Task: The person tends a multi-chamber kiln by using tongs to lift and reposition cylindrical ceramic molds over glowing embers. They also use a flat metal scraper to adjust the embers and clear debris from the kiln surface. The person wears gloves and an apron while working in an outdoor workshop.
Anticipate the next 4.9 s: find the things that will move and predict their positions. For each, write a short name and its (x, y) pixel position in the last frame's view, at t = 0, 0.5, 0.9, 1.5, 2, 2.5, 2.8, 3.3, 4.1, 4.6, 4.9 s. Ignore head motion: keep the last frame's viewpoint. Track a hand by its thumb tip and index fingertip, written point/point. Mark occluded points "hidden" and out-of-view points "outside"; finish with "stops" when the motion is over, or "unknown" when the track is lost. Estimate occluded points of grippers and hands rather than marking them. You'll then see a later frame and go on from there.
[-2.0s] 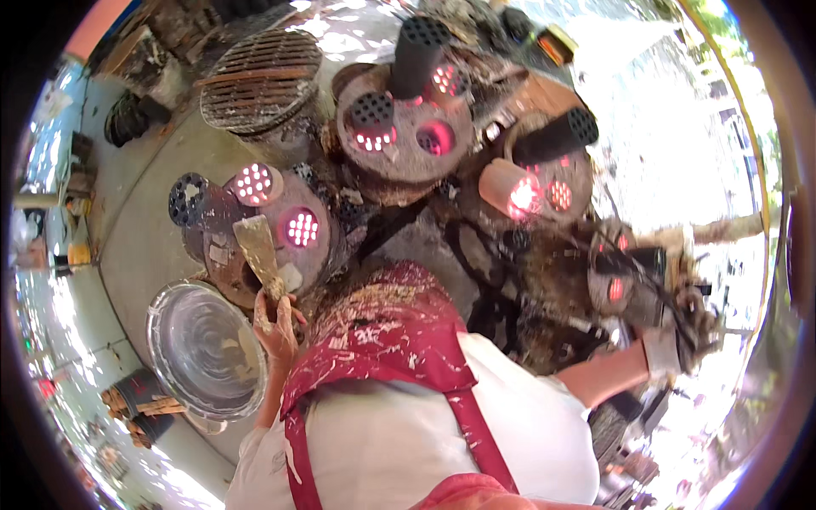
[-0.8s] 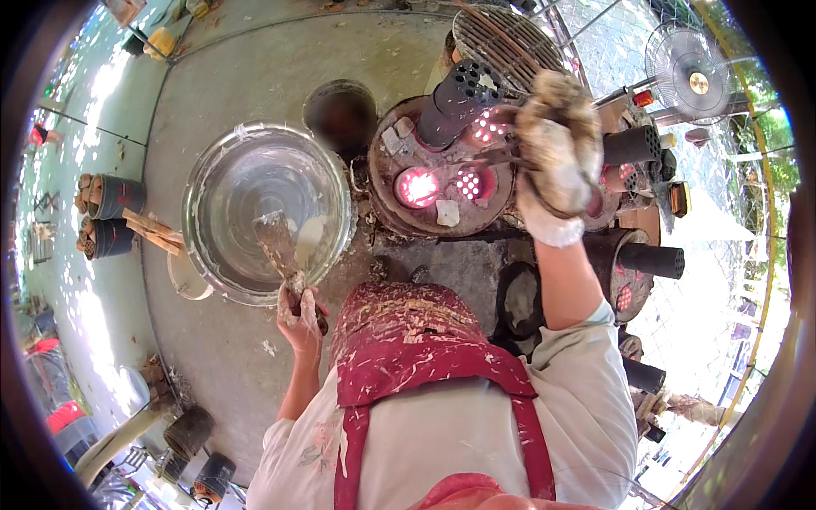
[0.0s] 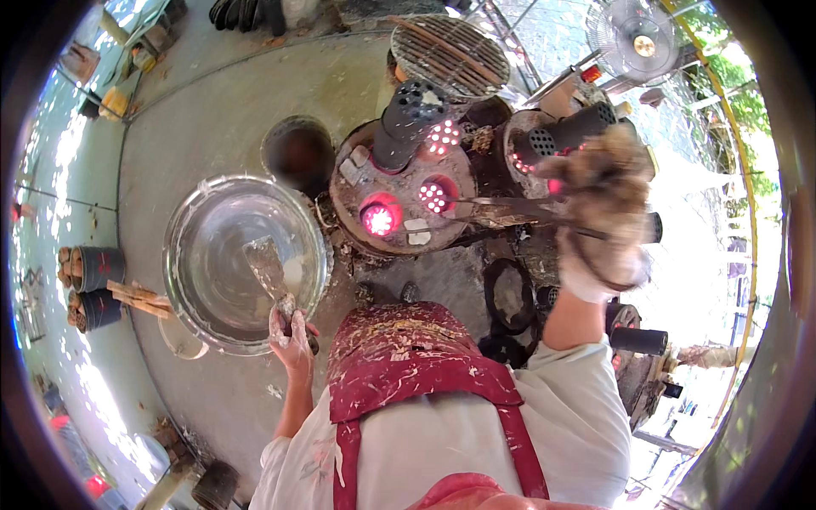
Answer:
long metal tongs: (529, 213) (675, 202) (687, 163) (662, 121) (645, 106) (624, 99) (628, 118) (601, 151) (531, 147) (623, 145) (651, 143)
flat metal scraper: (270, 275) (334, 254) (414, 258) (417, 260) (394, 292) (386, 299) (385, 297) (345, 288) (314, 300) (364, 284) (394, 255)
black perforated cylinder: (537, 144) (537, 144) (537, 144) (537, 144) (537, 144) (537, 144) (541, 148) (466, 181) (440, 193) stops
left hand: (296, 315)/(289, 302) (356, 291)/(346, 279) (441, 297)/(430, 285) (446, 294)/(436, 285) (430, 318)/(418, 310) (423, 325)/(410, 319) (422, 323)/(410, 315) (383, 319)/(369, 310) (354, 328)/(341, 319) (404, 312)/(392, 304) (428, 288)/(418, 279)
right hand: (623, 205)/(613, 152) (745, 231)/(742, 190) (739, 179)/(730, 144) (716, 117)/(699, 84) (702, 85)/(681, 56) (675, 60)/(654, 40) (685, 84)/(675, 68) (687, 135)/(666, 92) (566, 131)/(537, 72) (659, 155)/(646, 101) (708, 144)/(687, 107)

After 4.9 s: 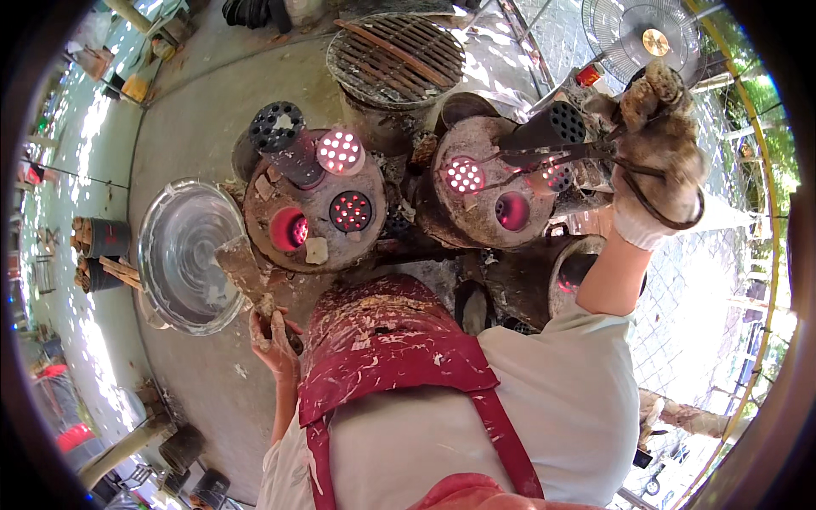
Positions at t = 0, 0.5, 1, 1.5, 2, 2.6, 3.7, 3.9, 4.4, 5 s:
long metal tongs: (574, 154) (559, 158) (552, 152) (565, 144) (582, 147) (587, 172) (206, 249) (216, 232) (220, 222) (221, 227)
flat metal scraper: (246, 277) (263, 275) (259, 280) (252, 267) (258, 265) (242, 266) (184, 286) (184, 286) (182, 291) (192, 279)
glowing perforated cylinder: (464, 176) (464, 175) (462, 175) (466, 172) (474, 169) (474, 171) (258, 236) (268, 230) (285, 227) (290, 228)
left hand: (276, 312)/(270, 302) (291, 311)/(287, 303) (286, 311)/(280, 302) (277, 306)/(275, 299) (284, 302)/(280, 294) (271, 302)/(265, 292) (201, 312)/(198, 304) (201, 313)/(198, 305) (197, 318)/(197, 312) (203, 308)/(206, 303)
right hand: (695, 155)/(661, 87) (634, 127)/(634, 111) (615, 118)/(625, 109) (658, 102)/(660, 106) (701, 109)/(684, 111) (715, 177)/(726, 147) (165, 269)/(212, 162) (201, 214)/(228, 155) (221, 199)/(245, 156) (226, 236)/(245, 192)

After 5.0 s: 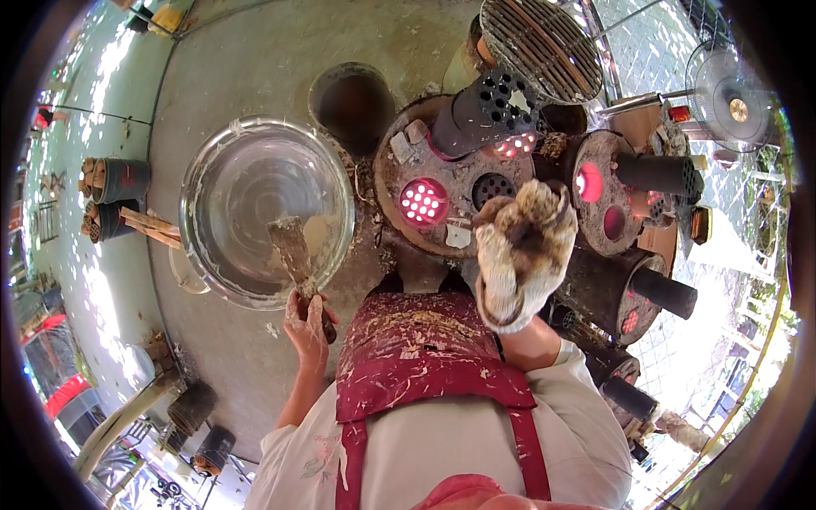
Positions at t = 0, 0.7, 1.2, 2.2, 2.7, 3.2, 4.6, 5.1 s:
long metal tongs: (474, 224) (458, 213) (656, 303) (697, 218) (662, 193) (718, 214) (756, 145) (719, 70)
flat metal scraper: (294, 255) (304, 239) (321, 229) (491, 264) (482, 251) (493, 246) (370, 279) (328, 272)
glowing perforated cylinder: (585, 182) (585, 182) (585, 182) (585, 182) (580, 181) (613, 188) (422, 202) (422, 202)
left hand: (315, 295)/(314, 287) (324, 279)/(322, 272) (348, 262)/(346, 258) (512, 308)/(503, 301) (505, 293)/(492, 286) (508, 292)/(501, 282) (409, 314)/(397, 304) (362, 309)/(356, 302)
right hand: (490, 241)/(536, 193) (462, 257)/(515, 194) (745, 432)/(770, 329) (720, 234)/(723, 213) (697, 192)/(697, 176) (759, 219)/(760, 205) unknown

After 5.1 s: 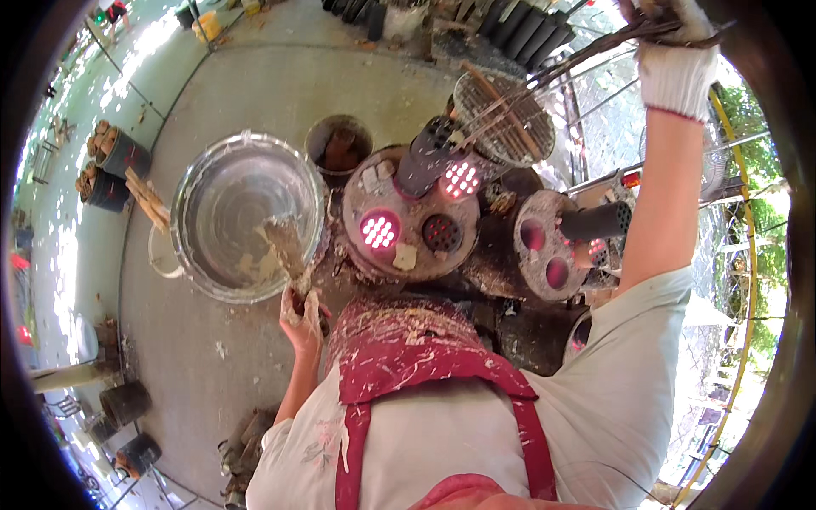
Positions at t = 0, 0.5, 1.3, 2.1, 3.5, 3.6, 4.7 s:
long metal tongs: (561, 68) (535, 154) (407, 200) (611, 268) (675, 274) (673, 274) (648, 276)
flat metal scraper: (289, 251) (275, 243) (264, 252) (333, 227) (489, 249) stops
black perforated cylinder with pale chip: (439, 142) (398, 195) (376, 226) stops
glowing perforated cylinder: (593, 252) (593, 252) (593, 252) (593, 252) (595, 246) (596, 248) (553, 268)
left hand: (310, 290)/(306, 284) (295, 283)/(289, 271) (284, 288)/(279, 278) (342, 268)/(340, 260) (491, 288)/(489, 280) (493, 289)/(490, 280) (488, 283)/(486, 273)

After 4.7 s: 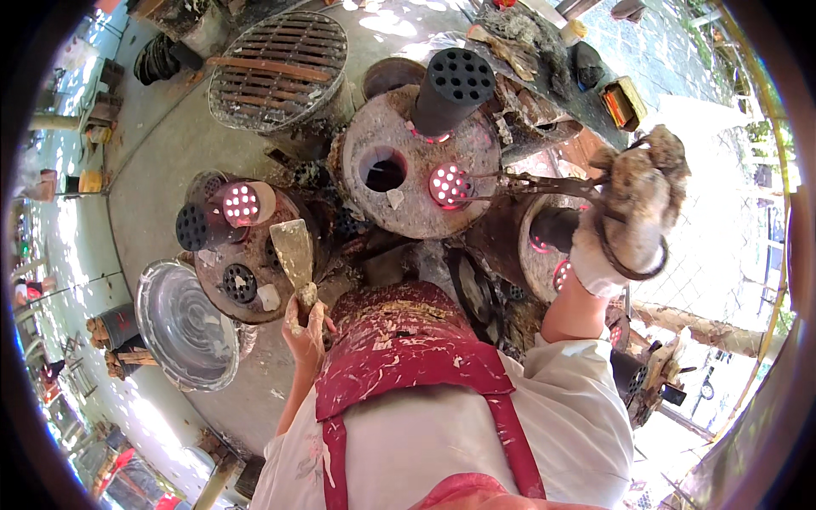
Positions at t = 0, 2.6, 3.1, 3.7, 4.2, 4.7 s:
long metal tongs: (542, 186) hidden hidden (658, 264) (562, 210) (640, 326)
flat metal scraper: (296, 260) (377, 256) (347, 215) (326, 216) (305, 224) (333, 217)
black perforated cylinder: (565, 229) (565, 229) (532, 214) (491, 196) (455, 187) (453, 186)
left hand: (318, 303)/(314, 291) (396, 302)/(396, 295) (363, 266)/(363, 252) (339, 264)/(339, 249) (321, 271)/(320, 257) (345, 266)/(345, 251)

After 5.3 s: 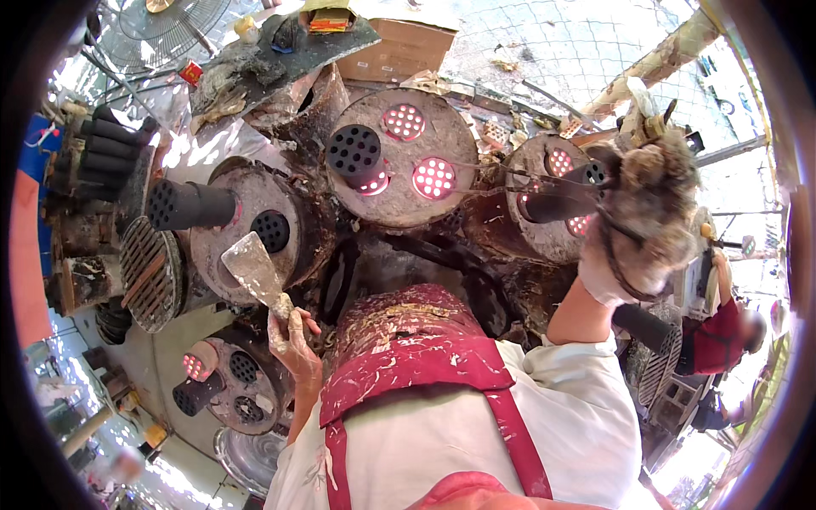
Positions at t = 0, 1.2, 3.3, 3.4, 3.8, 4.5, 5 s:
long metal tongs: (548, 182) (551, 140) hidden (145, 230) (115, 317) (123, 308) hidden
flat metal scraper: (259, 274) (259, 272) (228, 348) (226, 350) (227, 357) (231, 367) (230, 369)
glowing perforated cylinder: (435, 177) (437, 164) hidden (158, 306) (140, 354) (144, 355) (154, 317)
left hand: (293, 311)/(290, 300) (294, 308)/(290, 298) (253, 364)/(251, 356) (251, 366)/(249, 357) (250, 373)/(246, 364) (254, 380)/(250, 374) (252, 385)/(253, 380)
right hand: (683, 247)/(681, 152) (713, 122)/(680, 70) unknown

